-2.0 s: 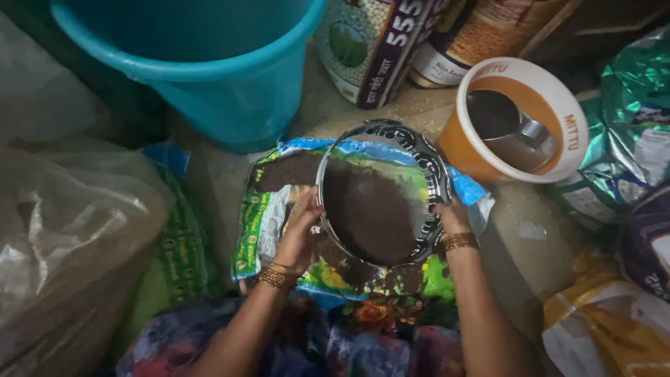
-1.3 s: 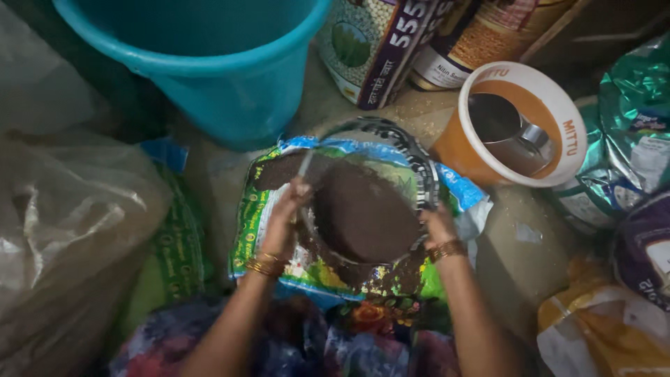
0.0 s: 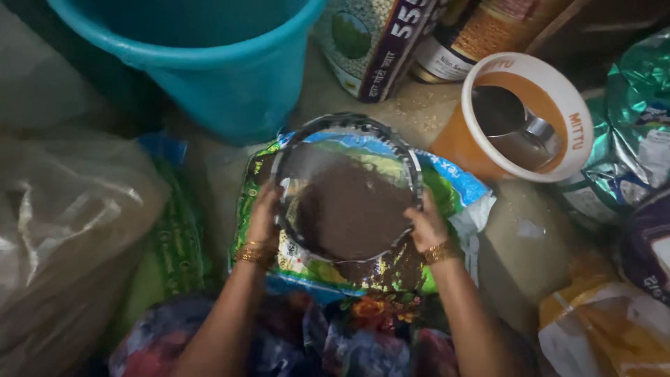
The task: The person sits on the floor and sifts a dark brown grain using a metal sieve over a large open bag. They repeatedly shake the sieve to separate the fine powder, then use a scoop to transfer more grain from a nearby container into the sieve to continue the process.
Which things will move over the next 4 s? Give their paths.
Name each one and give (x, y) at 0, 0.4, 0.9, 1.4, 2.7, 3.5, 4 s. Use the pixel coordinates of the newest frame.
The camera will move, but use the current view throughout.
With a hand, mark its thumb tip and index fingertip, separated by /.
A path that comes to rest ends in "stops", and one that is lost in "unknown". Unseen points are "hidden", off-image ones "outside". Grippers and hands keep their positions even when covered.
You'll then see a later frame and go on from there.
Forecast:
round metal sieve: (348, 188) (382, 189) (357, 188) (331, 185) (350, 201) (357, 208) (360, 206)
left hand: (279, 189)/(282, 182) (310, 205)/(314, 185) (292, 194)/(292, 178) (269, 186)/(271, 176) (291, 201)/(289, 186) (313, 224)/(311, 210) (318, 222)/(310, 207)
right hand: (407, 210)/(412, 187) (427, 206)/(435, 188) (419, 208)/(425, 185) (402, 213)/(407, 188) (409, 216)/(416, 198) (406, 205)/(407, 188) (357, 205)/(360, 189)

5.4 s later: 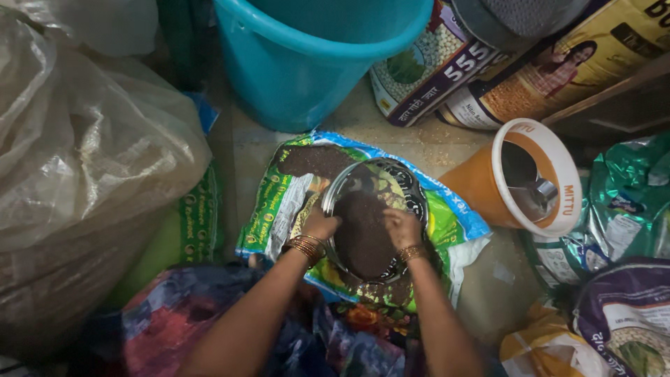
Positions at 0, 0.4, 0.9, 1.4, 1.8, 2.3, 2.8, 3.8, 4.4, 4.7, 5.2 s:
left hand: (338, 219)/(322, 203) (338, 220)/(322, 207) (340, 219)/(324, 203) (338, 218)/(322, 190) stops
right hand: (384, 216)/(383, 210) (372, 226)/(374, 218) (397, 157)/(402, 144) (376, 220)/(377, 211) (384, 194)/(384, 188) (366, 207)/(367, 200) (396, 170)/(398, 159) (413, 167)/(414, 158) (376, 210)/(374, 205) (389, 183)/(386, 179) (364, 217)/(362, 211)

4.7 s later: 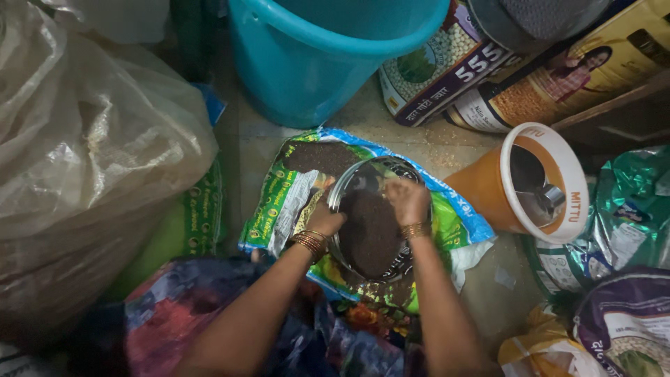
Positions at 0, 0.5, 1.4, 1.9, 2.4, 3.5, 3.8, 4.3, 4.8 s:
round metal sieve: (378, 219) (379, 219) (377, 227) (380, 222) (387, 215) outside outside outside (413, 242)
left hand: (342, 217)/(326, 186) (342, 215)/(324, 188) (334, 226)/(322, 206) (322, 223)/(316, 223) (326, 209)/(325, 211) (341, 191)/(346, 192) (345, 193)/(352, 194) (347, 196)/(353, 196) (353, 226)/(351, 205)
right hand: (395, 182)/(392, 178) (368, 216)/(366, 210) (456, 252)/(458, 240) (456, 238)/(467, 225) (449, 228)/(450, 217) outside outside (563, 43)/outside (493, 270)/(491, 262)

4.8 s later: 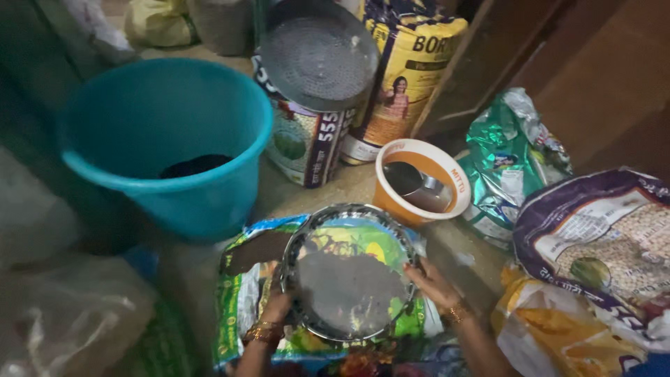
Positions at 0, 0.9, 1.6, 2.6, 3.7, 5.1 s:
round metal sieve: (350, 273) (337, 285) (333, 276) (338, 263) (341, 273) (305, 272)
steel scoop mug with handle: (411, 181) (447, 152) (413, 192) (415, 198) (409, 185) (409, 185)
left hand: (300, 287)/(294, 271) (296, 295)/(292, 291) (292, 291)/(288, 295) (292, 286)/(282, 268) (289, 286)/(285, 293) (247, 272)/(253, 268)
right hand: (410, 262)/(410, 256) (425, 183)/(422, 178) (414, 177)/(420, 176) (407, 207)/(417, 198) (421, 235)/(424, 225) (364, 271)/(364, 247)

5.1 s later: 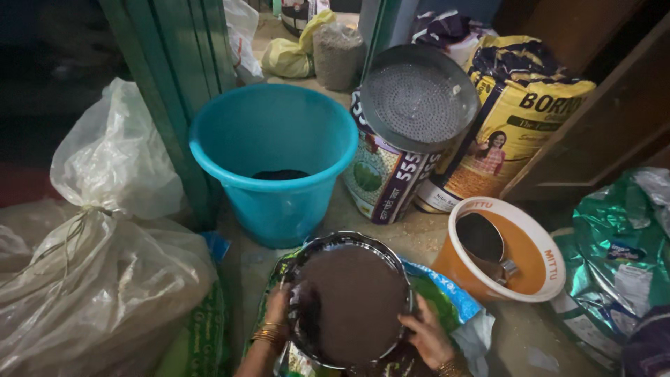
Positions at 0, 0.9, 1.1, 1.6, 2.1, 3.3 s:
round metal sieve: (349, 301) (400, 307) (354, 302) (369, 299) (385, 299) (370, 289)
left hand: (295, 283)/(301, 282) (338, 306)/(335, 286) (304, 288)/(304, 283) (315, 291)/(318, 283) (323, 297)/(328, 291) (314, 293)/(315, 281)
right hand: (410, 319)/(417, 295) (441, 313)/(446, 296) (416, 318)/(423, 298) (423, 315)/(428, 295) (430, 312)/(438, 293) (422, 313)/(425, 291)

